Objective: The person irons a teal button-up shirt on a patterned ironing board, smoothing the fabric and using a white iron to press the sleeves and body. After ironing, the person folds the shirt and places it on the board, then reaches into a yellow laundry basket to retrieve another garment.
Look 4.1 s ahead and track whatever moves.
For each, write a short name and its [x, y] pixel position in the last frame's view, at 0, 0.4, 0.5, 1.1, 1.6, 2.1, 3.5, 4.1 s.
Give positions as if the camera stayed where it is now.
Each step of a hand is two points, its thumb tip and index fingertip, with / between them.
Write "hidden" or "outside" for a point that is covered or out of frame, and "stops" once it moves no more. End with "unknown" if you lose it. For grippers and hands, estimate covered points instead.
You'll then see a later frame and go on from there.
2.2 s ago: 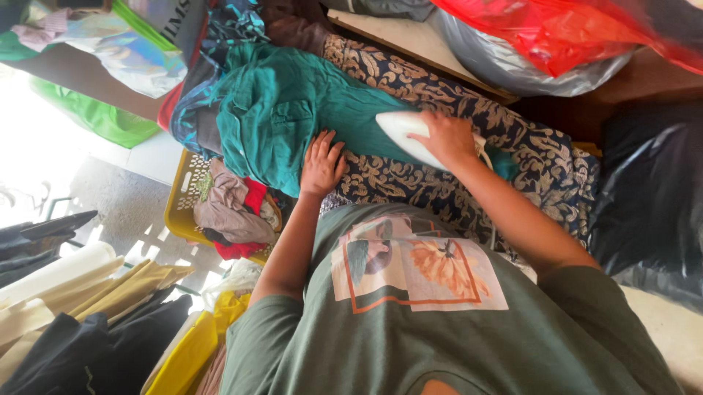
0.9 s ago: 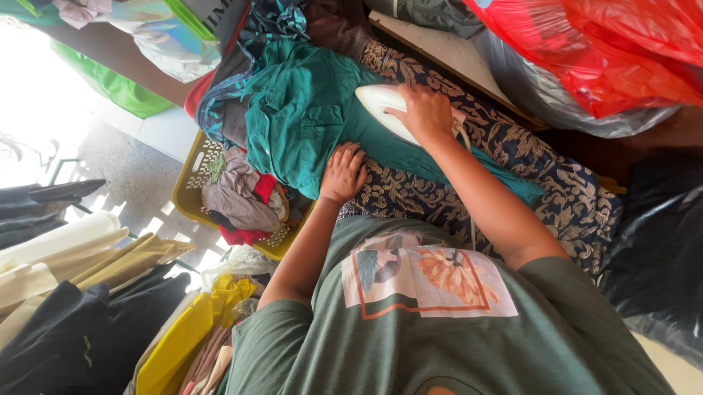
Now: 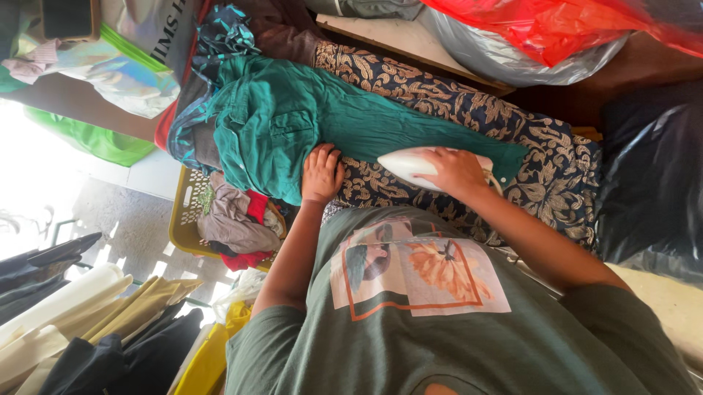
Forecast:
white clothes iron: [433, 169] [401, 135] [392, 152] [373, 132] [374, 98] [462, 125] [390, 90] [563, 154]
right hand: [415, 173]/[420, 148] [389, 142]/[394, 118] [383, 159]/[385, 132] [368, 148]/[371, 121] [358, 107]/[367, 84] [425, 129]/[441, 114] [358, 103]/[371, 80] [487, 144]/[507, 129]

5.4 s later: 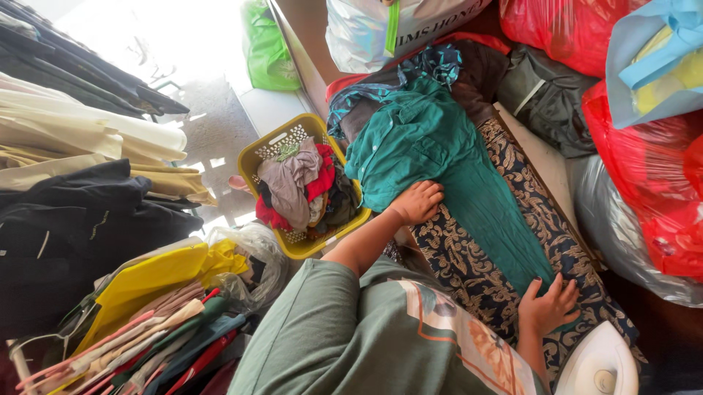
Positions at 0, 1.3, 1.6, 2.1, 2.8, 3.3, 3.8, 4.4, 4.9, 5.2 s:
teal button-up shirt: [434, 159] [434, 159] [443, 175] [441, 178] [440, 172] [460, 220] [488, 242] [472, 230] [468, 222] [451, 209]
left hand: [438, 206]/[442, 196] [428, 245]/[439, 217] [430, 232]/[438, 222] [416, 185]/[420, 160] [391, 195]/[398, 170] [419, 168]/[427, 155] [449, 197]/[455, 171] [464, 213]/[475, 198] [458, 193]/[467, 188] [460, 196]/[466, 182]
right hand: [540, 276]/[563, 270] [547, 278]/[563, 276] [549, 282]/[556, 282] [497, 250]/[509, 242] [470, 174]/[480, 173] [598, 334]/[595, 319] [630, 373]/[631, 358] [583, 282]/[592, 271] [479, 232]/[479, 227] [489, 226]/[497, 210]

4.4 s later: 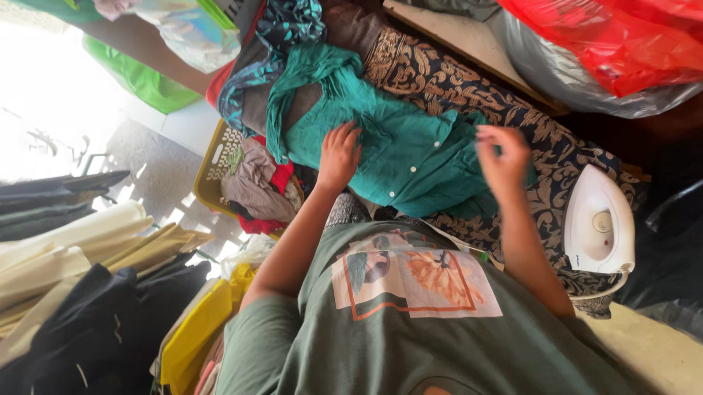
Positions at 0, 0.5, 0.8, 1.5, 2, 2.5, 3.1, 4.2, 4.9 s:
teal button-up shirt: [390, 148] [382, 143] [362, 142] [362, 142] [357, 140] [358, 139] [358, 143] [392, 148] [386, 150]
left hand: [357, 146]/[356, 127] [339, 132]/[343, 123] [343, 134]/[339, 118] [353, 142]/[342, 120] [331, 132]/[332, 124] [324, 140]/[329, 133] [324, 155]/[329, 144] [362, 110]/[364, 100] [330, 114]/[327, 95]
right hand: [481, 146]/[481, 131] [380, 155]/[376, 151] [383, 145]/[379, 126] [377, 146]/[376, 122] [379, 143]/[378, 120] [380, 144]/[378, 123] [383, 147]/[381, 125] [494, 187]/[502, 183] [480, 203]/[492, 185]

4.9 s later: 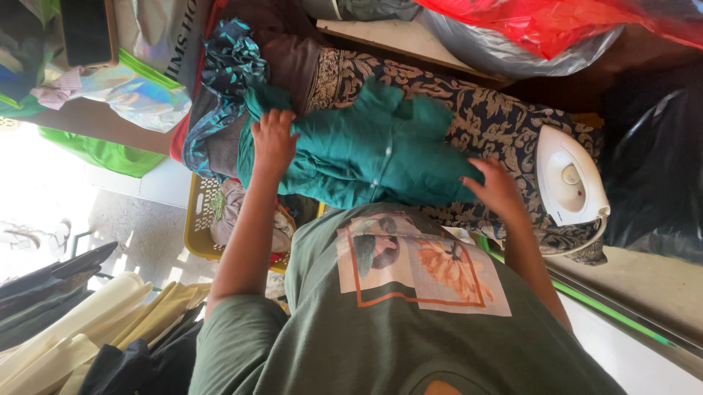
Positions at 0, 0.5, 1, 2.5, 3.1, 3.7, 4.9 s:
white clothes iron: [569, 178] [569, 178] [569, 178] [576, 170] [557, 143] [481, 135] [463, 121]
teal button-up shirt: [362, 151] [367, 151] [369, 133] [369, 133] [369, 133] [372, 151] [369, 142]
left hand: [299, 131]/[293, 113] [343, 106]/[345, 96] [365, 80]/[352, 55] [398, 190]/[400, 161] [385, 196]/[390, 178] [365, 232]/[369, 224] [378, 181]/[334, 148]
right hand: [464, 179]/[471, 160] [439, 143]/[448, 121] [421, 146]/[430, 123] [545, 158]/[567, 139] [559, 145]/[574, 123] [479, 127]/[489, 106] [464, 112]/[474, 97]

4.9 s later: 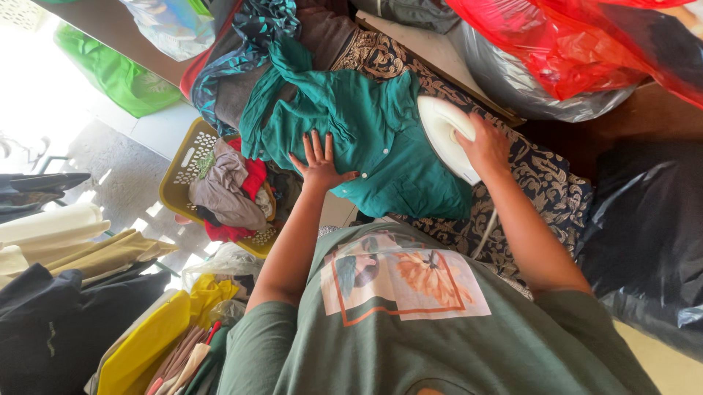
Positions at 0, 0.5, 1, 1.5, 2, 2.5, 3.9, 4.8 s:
white clothes iron: [453, 138] [452, 130] [455, 135] [433, 150] [442, 140] [451, 137] [442, 152] [404, 119]
left hand: [359, 178]/[325, 134] [360, 179]/[325, 136] [358, 178]/[323, 134] [359, 176]/[323, 133] [434, 171]/[431, 134] [466, 185]/[463, 152] [333, 143]/[324, 117] [332, 146]/[318, 114]
right hand: [456, 133]/[468, 121] [458, 126]/[472, 116] [459, 131]/[472, 120] [439, 147]/[444, 127] [447, 140]/[450, 124] [454, 141]/[452, 121] [440, 154]/[445, 133] [410, 123]/[420, 108]

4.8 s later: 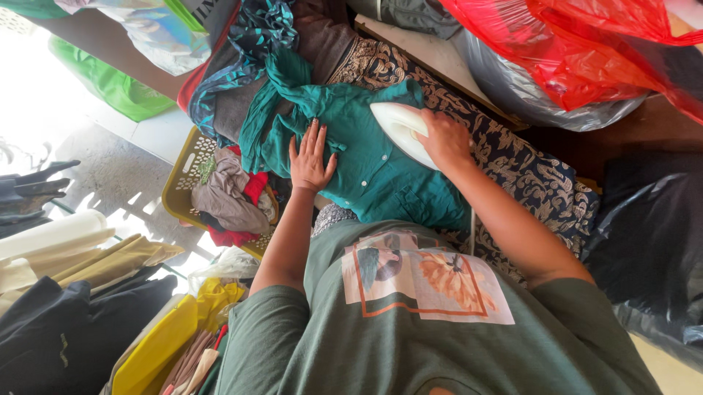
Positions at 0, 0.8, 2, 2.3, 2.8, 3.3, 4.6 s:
white clothes iron: [409, 134] [384, 114] [533, 226] stops
teal button-up shirt: [360, 148] [360, 148] [360, 148] [360, 148] [342, 149] [310, 153] [315, 189]
left hand: [335, 157]/[321, 125] [337, 157]/[322, 125] [335, 191]/[321, 166] [322, 220]/[307, 200] [339, 210]/[335, 191] [399, 235]/[396, 203] [296, 237]/[292, 237]
right hand: [413, 132]/[423, 117] [385, 124]/[392, 107] [443, 177]/[452, 160] [422, 171]/[432, 156] [424, 168]/[431, 160] [391, 223]/[386, 205] [398, 208]/[394, 191]

